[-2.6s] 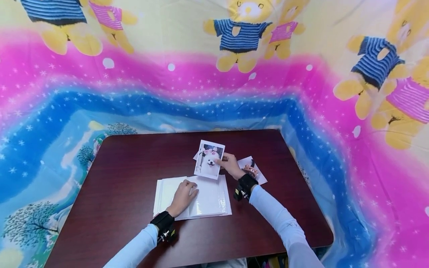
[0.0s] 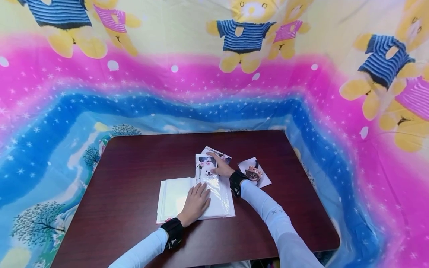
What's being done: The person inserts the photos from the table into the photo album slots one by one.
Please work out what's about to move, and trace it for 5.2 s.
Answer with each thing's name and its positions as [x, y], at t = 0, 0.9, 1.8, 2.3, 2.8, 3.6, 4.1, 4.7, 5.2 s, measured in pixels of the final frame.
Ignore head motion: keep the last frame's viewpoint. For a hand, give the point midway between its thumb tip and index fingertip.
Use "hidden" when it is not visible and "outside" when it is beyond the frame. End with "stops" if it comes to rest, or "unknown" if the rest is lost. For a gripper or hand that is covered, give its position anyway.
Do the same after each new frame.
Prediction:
white-bordered dog photo: [207, 172] [208, 179] [207, 187] [208, 192] [208, 194] hidden hidden hidden hidden
left hand: [209, 195] [210, 195] [213, 193] [214, 191] [213, 190] [175, 178] [172, 190] [186, 194] [206, 199]
right hand: [209, 162] [210, 164] [208, 173] [209, 178] [209, 173] [182, 200] [182, 210] [196, 198] [214, 169]

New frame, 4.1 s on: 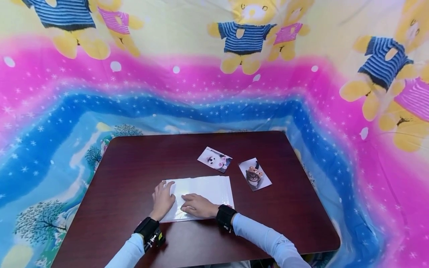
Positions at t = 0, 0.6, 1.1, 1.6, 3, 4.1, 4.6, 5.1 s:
borderless white dog photo: [215, 159] [215, 159] [215, 159] [213, 161] [214, 155] [204, 171] [205, 177] [205, 172]
left hand: [173, 190] [187, 193] [206, 198] [210, 201] [209, 201] [190, 175] [192, 183] [191, 180]
right hand: [182, 209] [196, 198] [214, 170] [223, 162] [225, 157] [211, 161] [207, 167] [207, 166]

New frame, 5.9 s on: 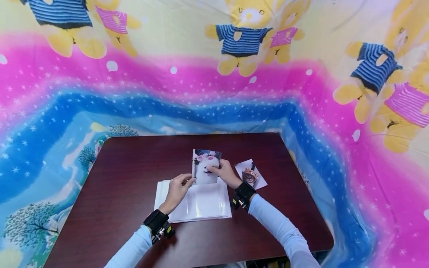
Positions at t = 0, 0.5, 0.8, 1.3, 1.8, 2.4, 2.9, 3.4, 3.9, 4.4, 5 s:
borderless white dog photo: [206, 167] [212, 155] [207, 163] [206, 158] [206, 165] [205, 168] [203, 180] [205, 184] [205, 188] [205, 193] [205, 195]
left hand: [194, 178] [206, 189] [208, 192] [207, 192] [207, 192] [207, 198] [208, 206] [210, 209] [213, 213] stops
right hand: [208, 165] [214, 156] [212, 160] [210, 158] [212, 161] [209, 156] [205, 165] [206, 168] [205, 172] [204, 178] [207, 177]

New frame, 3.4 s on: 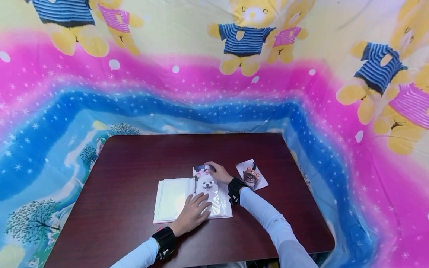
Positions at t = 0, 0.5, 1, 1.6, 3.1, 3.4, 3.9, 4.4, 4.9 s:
borderless white dog photo: [206, 184] [206, 188] [206, 192] [206, 194] hidden hidden hidden hidden hidden
left hand: [211, 209] [214, 213] [214, 213] [214, 210] [169, 190] [185, 197] [205, 201] stops
right hand: [207, 168] [207, 171] [205, 178] [208, 176] [201, 198] [209, 195] [247, 174] [259, 175] [253, 175]

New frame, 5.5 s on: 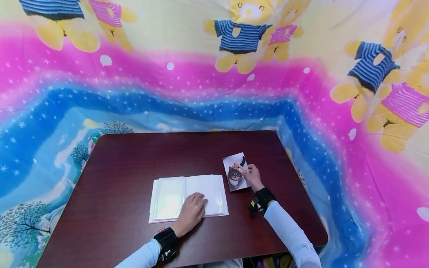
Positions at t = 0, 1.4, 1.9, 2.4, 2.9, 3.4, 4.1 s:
tabby cat photo: [237, 172] [205, 190] [210, 162] [202, 155] [201, 158] [203, 162] [201, 177]
left hand: [205, 203] [195, 188] [198, 193] [202, 192] stops
right hand: [245, 171] [214, 181] [221, 159] [215, 153] [213, 155] [211, 151] [205, 161]

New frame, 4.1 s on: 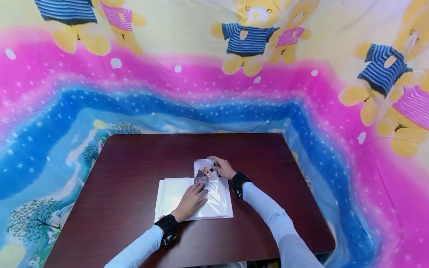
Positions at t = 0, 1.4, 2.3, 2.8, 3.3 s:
white photo album: [194, 199] [194, 199] [193, 198] [197, 196] [203, 192]
tabby cat photo: [206, 178] [207, 193] [206, 196] [206, 196] hidden
left hand: [207, 196] [207, 197] [159, 194] [176, 183] [215, 191]
right hand: [211, 163] [207, 178] [215, 195] [214, 193] [215, 189]

